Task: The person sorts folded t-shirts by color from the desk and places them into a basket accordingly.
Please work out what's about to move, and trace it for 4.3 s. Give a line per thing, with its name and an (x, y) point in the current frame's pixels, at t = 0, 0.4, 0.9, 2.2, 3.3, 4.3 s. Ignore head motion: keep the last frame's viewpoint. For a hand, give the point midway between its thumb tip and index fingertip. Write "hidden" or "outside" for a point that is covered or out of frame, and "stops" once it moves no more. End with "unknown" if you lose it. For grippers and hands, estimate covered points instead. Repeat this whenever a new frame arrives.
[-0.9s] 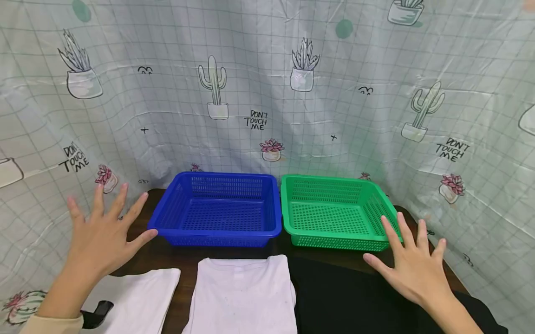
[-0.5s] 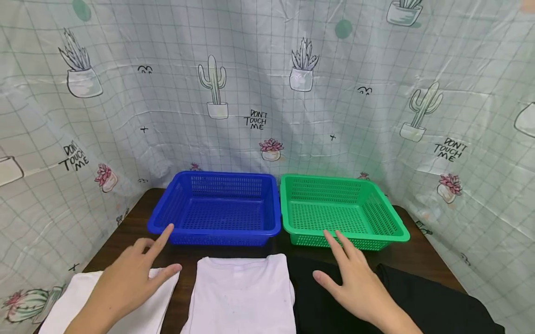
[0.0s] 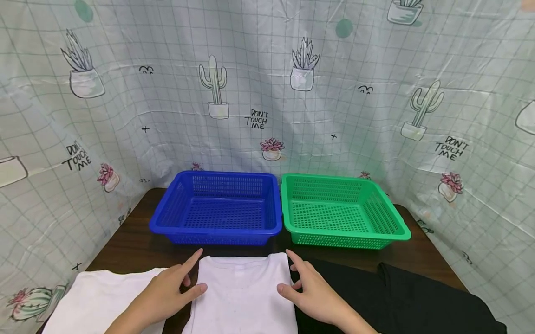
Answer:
folded white t-shirt: (242, 297) (242, 297) (243, 297) (238, 288) (230, 215) (221, 198)
left hand: (210, 265) (216, 285) (217, 287) (212, 267) (204, 194) (199, 180)
right hand: (284, 264) (281, 271) (272, 277) (270, 272) (264, 203) (250, 187)

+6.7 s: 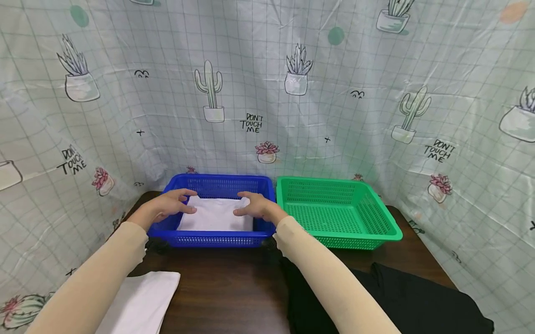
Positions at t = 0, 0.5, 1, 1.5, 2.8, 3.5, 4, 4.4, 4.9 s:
folded white t-shirt: (217, 215) (234, 215) stops
folded white t-shirt: (130, 308) (130, 308) (130, 308) (130, 308) (136, 303) (141, 299) (142, 298) (148, 294) (156, 284)
left hand: (202, 201) (164, 195) (116, 238) (104, 270) (115, 281) (110, 284) (120, 282) (124, 276) (123, 263)
right hand: (238, 203) (222, 203) (200, 242) (183, 279) (185, 285) (176, 284) (175, 280) (179, 278) (191, 266)

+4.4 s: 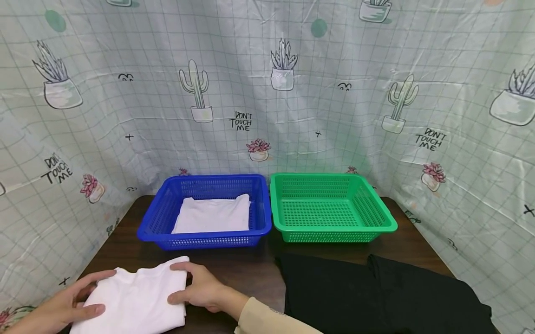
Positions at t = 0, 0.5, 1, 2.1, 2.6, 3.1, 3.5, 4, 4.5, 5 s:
folded white t-shirt: (134, 301) (139, 290) (166, 243) (209, 205) (208, 213) stops
left hand: (117, 283) (114, 269) (141, 225) (192, 194) (193, 200) (194, 205) (195, 208) (196, 206) (226, 194) (282, 242)
right hand: (173, 281) (183, 269) (209, 225) (238, 194) (234, 202) (231, 208) (232, 212) (235, 205) (279, 201) (350, 236)

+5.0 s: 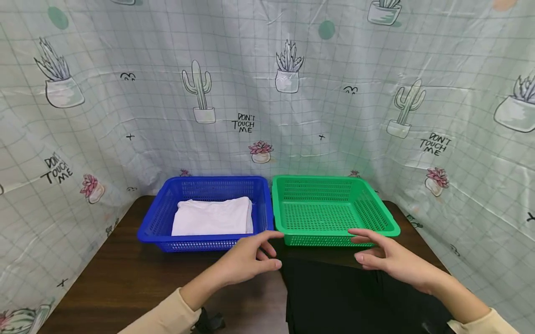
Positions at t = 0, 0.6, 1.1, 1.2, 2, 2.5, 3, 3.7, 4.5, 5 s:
folded black t-shirt: (334, 300) (334, 300) (333, 298) (333, 298) (334, 295) (346, 268) (339, 218) (333, 207) (332, 214) (328, 219)
left hand: (285, 247) (300, 279) (303, 281) (302, 280) (308, 274) (317, 241) (317, 200) (311, 193) (310, 203) (309, 211)
right hand: (353, 241) (375, 277) (358, 283) (357, 282) (361, 278) (375, 248) (370, 203) (352, 193) (346, 204) (344, 210)

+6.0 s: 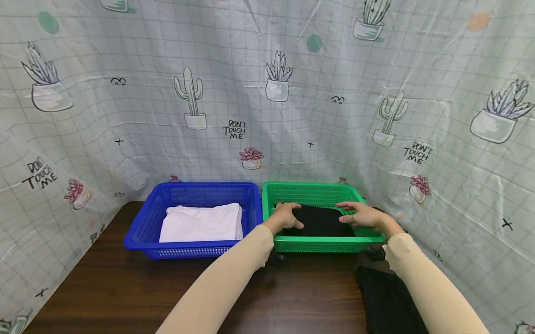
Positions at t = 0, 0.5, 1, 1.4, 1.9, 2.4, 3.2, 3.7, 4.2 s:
folded black t-shirt: (392, 305) (392, 305) (392, 305) (417, 310) (400, 301) (393, 298) (387, 285) (364, 251) (338, 214)
left hand: (304, 214) (335, 217) (368, 271) (373, 291) (369, 291) (365, 288) (366, 272) (353, 235) (321, 204)
right hand: (338, 211) (389, 219) (432, 274) (429, 286) (424, 282) (414, 280) (411, 264) (403, 230) (371, 200)

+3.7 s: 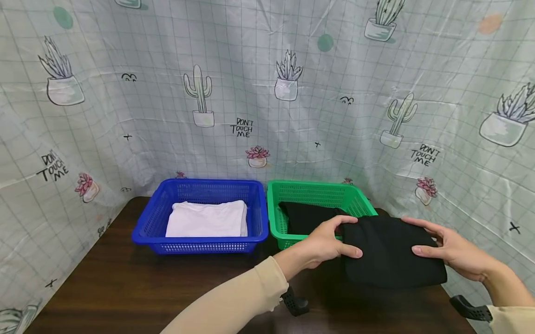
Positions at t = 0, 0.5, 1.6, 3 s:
folded black t-shirt: (391, 250) (354, 214) (328, 213) (323, 217)
left hand: (359, 236) (328, 204) (305, 205) (303, 212)
right hand: (409, 232) (377, 201) (345, 202) (337, 211)

